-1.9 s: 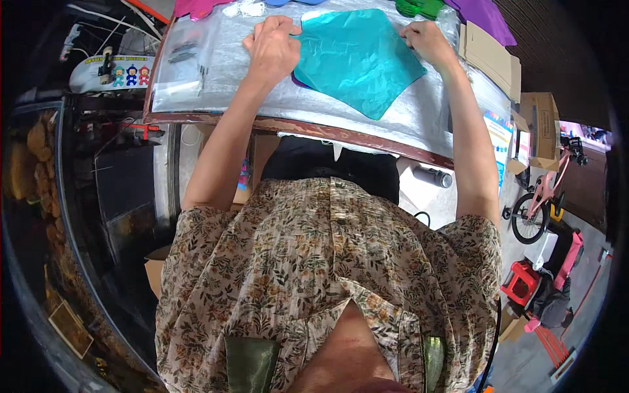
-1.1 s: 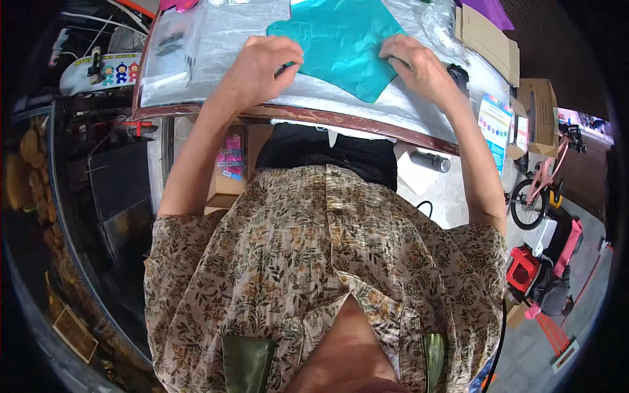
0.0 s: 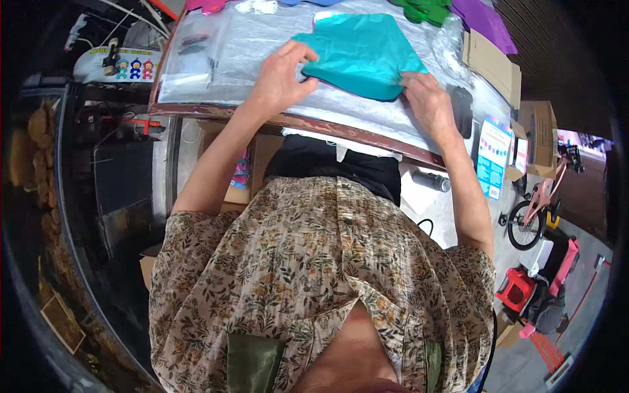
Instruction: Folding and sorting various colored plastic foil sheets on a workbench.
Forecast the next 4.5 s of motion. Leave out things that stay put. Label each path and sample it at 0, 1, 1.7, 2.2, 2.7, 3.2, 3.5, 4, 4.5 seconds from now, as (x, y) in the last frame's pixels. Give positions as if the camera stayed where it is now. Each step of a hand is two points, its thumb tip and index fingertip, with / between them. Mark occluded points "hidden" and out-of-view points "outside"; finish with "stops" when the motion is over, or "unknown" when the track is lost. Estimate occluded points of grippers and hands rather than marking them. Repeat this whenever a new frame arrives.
stack of teal and pink foil sheets: (360, 55) (357, 56) (358, 57) (365, 56) (357, 55) (358, 56) (357, 55) (364, 46) (377, 57)
left hand: (313, 77)/(314, 62) (314, 66)/(300, 63) (312, 62)/(297, 64) (313, 63)/(298, 64) (309, 58)/(297, 50) (320, 56)/(316, 44) (317, 56)/(308, 40) (371, 70)/(376, 62) (376, 77)/(377, 66)
right hand: (409, 91)/(403, 82) (399, 95)/(406, 94) (404, 101)/(411, 102) (342, 126)/(351, 77) (364, 125)/(383, 81) (362, 123)/(381, 79) unknown

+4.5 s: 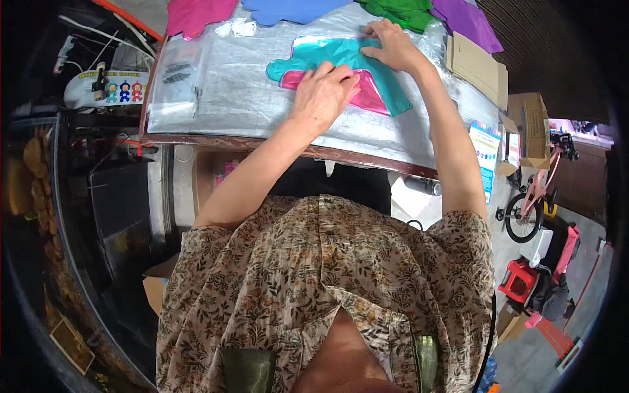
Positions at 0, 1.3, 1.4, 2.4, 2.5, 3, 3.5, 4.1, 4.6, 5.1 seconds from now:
stack of teal and pink foil sheets: (356, 71) (346, 76) (343, 74) (361, 70) (359, 71) (362, 67) (363, 81) (370, 84) (374, 82) (368, 90)
left hand: (355, 92)/(356, 80) (337, 90)/(329, 82) (328, 81)/(320, 68) (352, 49)/(357, 28) (351, 48)/(355, 27) (353, 77)/(359, 67) (361, 97)/(359, 81) (370, 110)/(374, 98) (375, 112)/(380, 97) (367, 107)/(368, 87)
right hand: (366, 46)/(368, 30) (366, 96)/(359, 87) (366, 99)/(358, 90) (352, 103)/(348, 85) (353, 106)/(347, 86) (354, 106)/(349, 94) (373, 85)/(386, 94) (373, 40)/(396, 51) (356, 45)/(392, 48) (381, 89)/(405, 99)

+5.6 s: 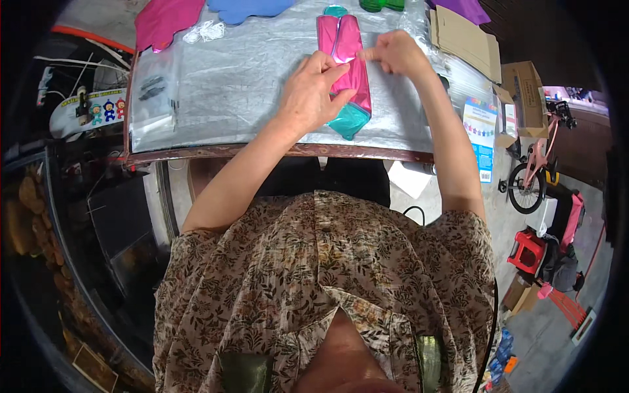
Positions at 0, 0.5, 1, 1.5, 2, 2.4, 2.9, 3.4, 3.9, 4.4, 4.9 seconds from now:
stack of teal and pink foil sheets: (350, 71) (348, 70) (332, 69) (332, 68) (335, 69) (325, 54) (331, 40) (328, 42) (327, 42) (327, 62) (317, 75)
left hand: (350, 92)/(347, 68) (350, 93)/(345, 69) (310, 69)/(323, 65) (298, 76)/(305, 71) (314, 78)/(323, 73) (309, 81)/(310, 73) (320, 59)/(309, 63) (320, 44)/(297, 49) (317, 27)/(298, 30) (314, 43)/(322, 49) (300, 54)/(313, 56)
right hand: (357, 56)/(384, 60) (359, 30)/(363, 26) (371, 75)/(353, 66) (370, 76)/(350, 66) (372, 77)/(354, 67) (362, 77)/(352, 67) (351, 65)/(354, 65) (343, 60)/(355, 64) (338, 62)/(348, 66) (350, 86)/(351, 93) (347, 105)/(347, 102)

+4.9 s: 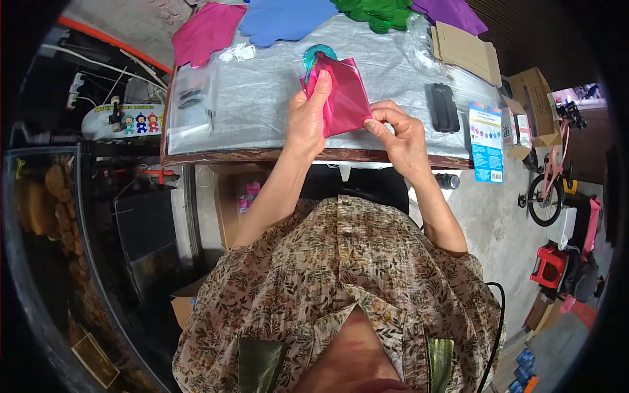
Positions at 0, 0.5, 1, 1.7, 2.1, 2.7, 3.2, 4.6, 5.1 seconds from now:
stack of teal and pink foil sheets: (339, 94) (336, 96) (335, 100) (343, 108) (348, 107) (356, 100) (365, 99) (357, 107) (358, 103)
left hand: (323, 75)/(335, 77) (316, 78)/(329, 81) (314, 79)/(330, 82) (325, 90)/(341, 90) (332, 90)/(340, 92) (341, 79)/(344, 80) (337, 114)/(348, 104) (332, 95)/(331, 91) (347, 116)/(325, 92)
right hand: (367, 122)/(367, 119) (369, 117)/(364, 116) (365, 122)/(365, 121) (364, 91)/(362, 82) (369, 91)/(366, 89) (375, 82)/(374, 84) (397, 121)/(396, 106) (385, 97)/(372, 83) (383, 96)/(369, 71)

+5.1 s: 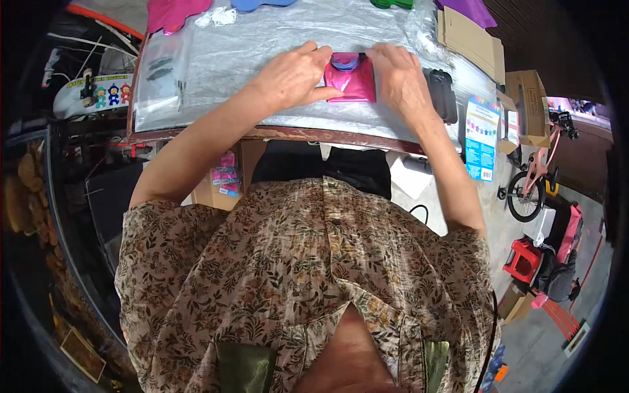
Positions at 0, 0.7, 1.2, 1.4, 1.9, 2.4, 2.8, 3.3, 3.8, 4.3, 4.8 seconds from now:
stack of teal and pink foil sheets: (351, 78) (346, 76) (343, 74) (350, 71) (373, 59) (367, 67) (363, 67) (369, 69) (368, 68) (354, 52) (360, 62)
left hand: (337, 90)/(316, 63) (337, 75)/(326, 54) (334, 62)/(317, 52) (337, 65)/(320, 65) (321, 7)/(336, 14) (368, 34)/(372, 35) (363, 38)/(363, 40) (370, 37)/(369, 47) (341, 28)/(346, 58) (317, 16)/(331, 41) (342, 23)/(340, 46)
right hand: (379, 73)/(369, 46) (353, 95)/(347, 71) (334, 90)/(343, 71) (327, 87)/(339, 69) (392, 56)/(388, 49) (390, 57)/(369, 56) (381, 58)/(366, 62) (388, 51)/(383, 49) (402, 53)/(395, 50) (369, 75)/(362, 74) (387, 51)/(390, 51)

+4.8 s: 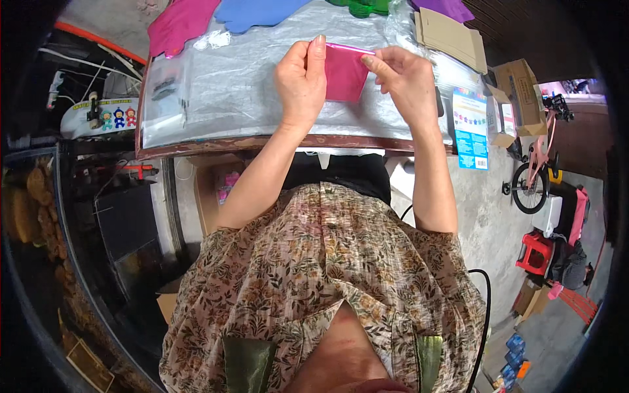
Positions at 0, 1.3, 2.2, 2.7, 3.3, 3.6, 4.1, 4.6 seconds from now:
stack of teal and pink foil sheets: (344, 73) (343, 76) (392, 62) (483, 118) (477, 120) (406, 71) (324, 68) (329, 71)
brown cardboard card: (451, 38) (451, 38) (451, 38) (436, 35) (448, 26) (347, 34) (292, 82) (292, 82)
left hand: (323, 39)/(324, 60) (341, 52)/(338, 56) (386, 85)/(384, 70) (413, 41)/outside (426, 6)/outside outside/(314, 0) (288, 54)/(282, 34) (327, 86)/(326, 52)
right hand: (368, 60)/(371, 59) (380, 51)/(382, 51) (414, 68)/(412, 70) (498, 138)/(497, 134) (491, 141)/(491, 135) (435, 86)/(432, 86) (340, 64)/(345, 69) (342, 66)/(347, 69)

